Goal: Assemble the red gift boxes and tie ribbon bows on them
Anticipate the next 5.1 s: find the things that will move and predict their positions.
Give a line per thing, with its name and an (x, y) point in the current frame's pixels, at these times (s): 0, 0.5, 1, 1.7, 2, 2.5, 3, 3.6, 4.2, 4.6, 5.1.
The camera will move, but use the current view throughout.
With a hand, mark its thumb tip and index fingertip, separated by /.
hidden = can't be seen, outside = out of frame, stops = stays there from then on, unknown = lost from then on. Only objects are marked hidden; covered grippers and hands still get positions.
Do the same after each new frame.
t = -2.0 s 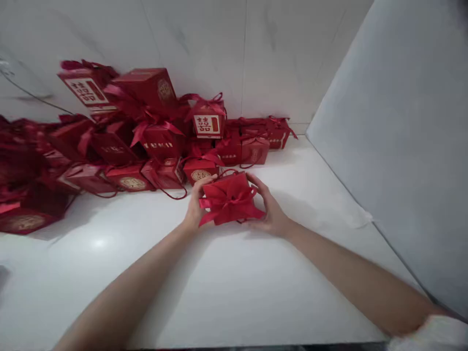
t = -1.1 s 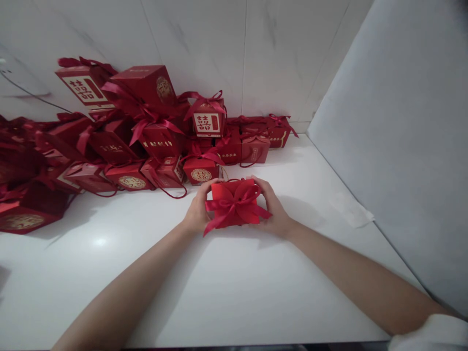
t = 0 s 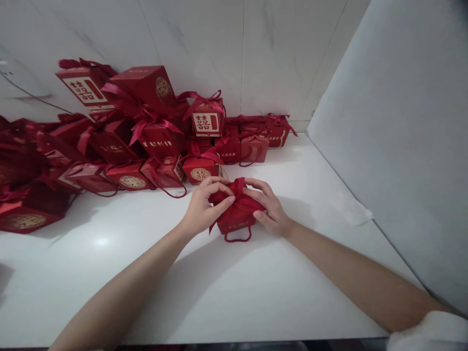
red gift box with ribbon bow and cord handles: (235, 208) (237, 207) (238, 209) (233, 205) (232, 202) (231, 195) (239, 190) (237, 192) (232, 181) (227, 189) (230, 193)
left hand: (235, 198)/(233, 197) (236, 199)/(234, 200) (238, 201)/(236, 203) (208, 195)/(216, 184) (225, 221)/(226, 188) (221, 200)/(225, 187) (222, 202)/(226, 184) (222, 204)/(227, 183) (213, 191)/(228, 195) (204, 194)/(228, 188) (211, 198)/(226, 187)
right hand: (254, 214)/(242, 190) (253, 225)/(237, 202) (259, 196)/(242, 184) (253, 201)/(245, 178) (253, 197)/(247, 179) (241, 206)/(249, 173) (251, 195)/(244, 177) (249, 196)/(246, 174) (257, 196)/(253, 171) (246, 211)/(249, 183) (250, 205)/(240, 182)

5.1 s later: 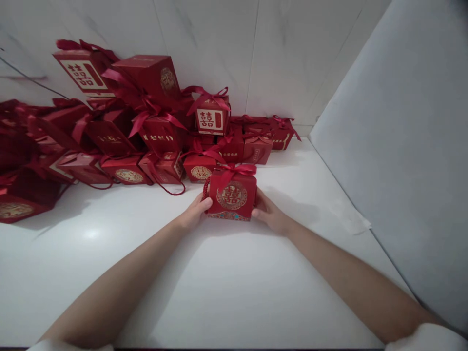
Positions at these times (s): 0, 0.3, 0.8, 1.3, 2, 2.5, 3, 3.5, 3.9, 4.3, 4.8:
left hand: (211, 198)/(227, 188) (212, 196)/(228, 188) (211, 196)/(229, 191) (211, 196)/(231, 191) (211, 196)/(228, 192) (211, 196)/(229, 192) (211, 195)/(230, 192) (211, 195)/(230, 192) (210, 195)/(229, 190) (212, 194)/(226, 184) (216, 194)/(217, 175)
right hand: (252, 208)/(242, 183) (249, 212)/(239, 185) (249, 211)/(239, 185) (248, 211)/(240, 183) (250, 211)/(239, 184) (250, 210)/(239, 185) (250, 211)/(239, 185) (250, 211)/(239, 185) (249, 210)/(240, 185) (248, 209)/(241, 183) (263, 185)/(253, 186)

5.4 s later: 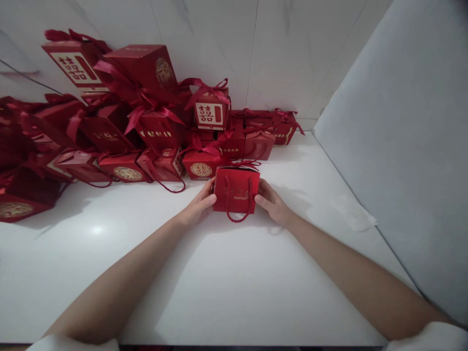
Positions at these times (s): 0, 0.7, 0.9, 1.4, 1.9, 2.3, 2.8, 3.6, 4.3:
red gift box with ribbon bow and cord handles: (236, 190) (240, 182) (245, 175) (244, 177) (243, 176) stops
left hand: (217, 195)/(229, 180) (216, 198)/(223, 171) (221, 195)/(216, 168) stops
right hand: (255, 194)/(248, 180) (260, 185)/(253, 174) (269, 175)/(250, 178) (264, 175)/(241, 194) stops

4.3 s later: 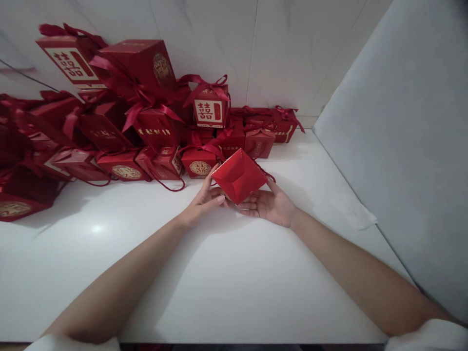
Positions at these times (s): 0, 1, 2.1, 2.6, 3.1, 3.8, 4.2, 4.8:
red gift box with ribbon bow and cord handles: (239, 175) (240, 176) (244, 200) (246, 193) (250, 191) (240, 199) stops
left hand: (223, 199)/(218, 167) (202, 181)/(215, 164) (236, 224)/(227, 172) (236, 219)/(224, 170) (207, 190)/(208, 165) (190, 180)/(193, 189) (198, 184)/(202, 192) (199, 186)/(198, 197)
right hand: (263, 174)/(242, 192) (264, 180)/(246, 180) (262, 183)/(253, 184) (278, 170)/(259, 179) (288, 163)/(264, 170) (287, 195)/(284, 185) (274, 197)/(267, 194) (268, 205)/(266, 207)

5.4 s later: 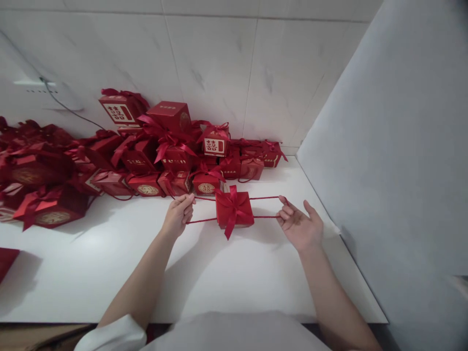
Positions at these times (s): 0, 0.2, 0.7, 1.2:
red gift box with ribbon bow and cord handles: (234, 210) (231, 212) (225, 205) (228, 215)
left hand: (196, 195)/(194, 204) (195, 198)/(193, 206) (213, 206)/(210, 190) (237, 224)/(227, 188)
right hand: (304, 200)/(282, 198) (291, 201)/(276, 200) (254, 219)/(250, 213) (263, 213)/(259, 210)

